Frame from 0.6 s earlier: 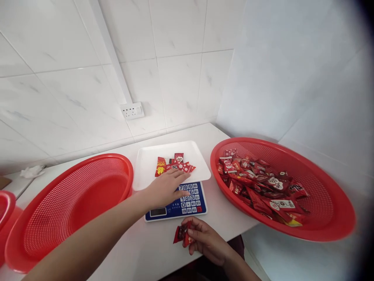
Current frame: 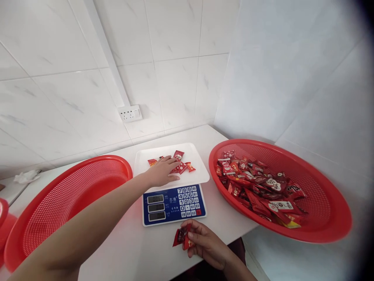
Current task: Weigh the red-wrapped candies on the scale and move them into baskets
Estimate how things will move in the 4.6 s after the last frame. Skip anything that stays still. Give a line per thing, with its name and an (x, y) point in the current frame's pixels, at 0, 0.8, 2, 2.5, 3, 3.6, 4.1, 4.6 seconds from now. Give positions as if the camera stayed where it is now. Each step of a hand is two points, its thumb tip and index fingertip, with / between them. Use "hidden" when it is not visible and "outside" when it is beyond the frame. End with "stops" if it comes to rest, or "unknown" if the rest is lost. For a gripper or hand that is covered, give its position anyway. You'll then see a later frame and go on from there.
red candy packet with yellow print: (153, 162) hidden (153, 169) (93, 205) stops
red candy packet with black lettering: (168, 173) (168, 173) (168, 173) (168, 173) (153, 164) hidden hidden hidden
left hand: (180, 177)/(182, 165) (166, 172)/(165, 163) (155, 170)/(160, 157) (133, 166)/(135, 160) (152, 167)/(157, 160) (186, 178)/(183, 167) (185, 174)/(195, 163) (182, 160)/(182, 158)

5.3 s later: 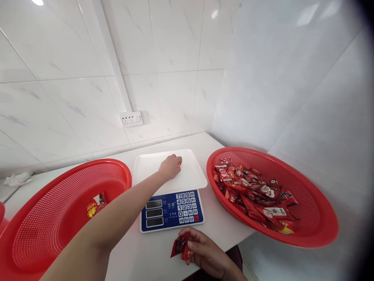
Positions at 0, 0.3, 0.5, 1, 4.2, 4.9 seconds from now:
small orange-red candy: (179, 164) (141, 159) (129, 168) (100, 193) (100, 193) hidden
small dark red candy: (178, 246) (177, 247) (176, 248) (176, 227) (167, 170) (167, 170)
small orange-red candy: (186, 252) (186, 252) (183, 253) (178, 233) (172, 181) (172, 181)
red candy packet with yellow print: hidden hidden hidden hidden (204, 154) (177, 164)
red plastic basket: (64, 219) (64, 219) (64, 219) (53, 206) (70, 195) hidden
left hand: (177, 166)/(180, 166) (143, 160)/(144, 158) (121, 184)/(119, 173) (107, 208)/(111, 193) (163, 242)/(169, 241) (164, 244)/(170, 242)
right hand: (187, 243)/(180, 236) (187, 244)/(180, 237) (186, 245)/(179, 238) (182, 220)/(179, 217) (206, 149)/(203, 152) (178, 163)/(174, 161)

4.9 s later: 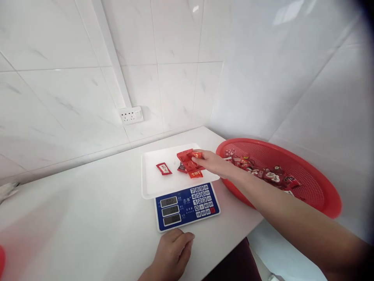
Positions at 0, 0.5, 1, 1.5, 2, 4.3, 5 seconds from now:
red candy packet with yellow print: (188, 158) (187, 159) (172, 162) stops
right hand: (193, 157)/(187, 155) (192, 163)/(187, 156) (191, 162)/(189, 162) (233, 162)/(233, 163) (232, 168)/(234, 169) (246, 162)/(244, 161) (191, 167)/(187, 164)

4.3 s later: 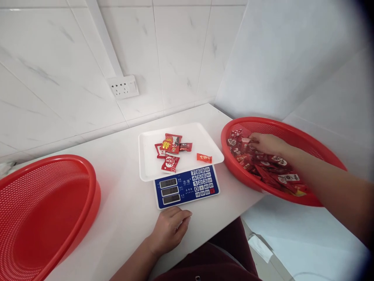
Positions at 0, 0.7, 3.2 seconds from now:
right hand: (251, 144)/(249, 142) (192, 149)/(187, 146) unknown

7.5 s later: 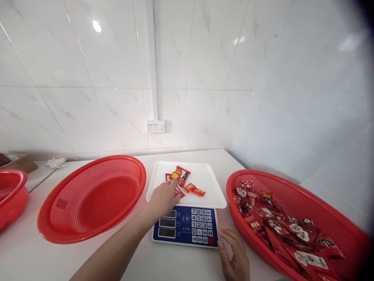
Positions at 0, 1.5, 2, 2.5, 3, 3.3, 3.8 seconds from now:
small orange-red candy: (199, 192) (199, 192) (199, 192) (201, 192) (198, 190) (195, 184) (196, 185)
red candy packet with yellow print: (181, 176) (146, 161) (140, 173) (131, 192) stops
red candy packet with round white label: (178, 193) (137, 187) stops
small orange-red candy: (190, 187) (190, 187) (190, 187) (191, 191) (191, 194) (183, 191) hidden
left hand: (179, 193)/(177, 187) (148, 162)/(147, 162) (170, 184)/(178, 185) (204, 192)/(198, 187) (200, 192)/(195, 189) (193, 182)/(191, 183) (192, 185)/(198, 180)

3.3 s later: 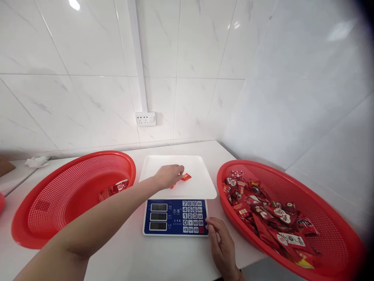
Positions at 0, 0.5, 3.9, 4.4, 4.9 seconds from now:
small orange-red candy: (186, 177) (187, 178) (93, 177) stops
dark red candy with white print: hidden hidden (234, 182) (240, 178) (250, 172)
left hand: (183, 175)/(181, 176) (182, 179)/(189, 173) unknown
right hand: (211, 227)/(206, 221) (211, 226)/(206, 221) (228, 190)/(232, 181) unknown

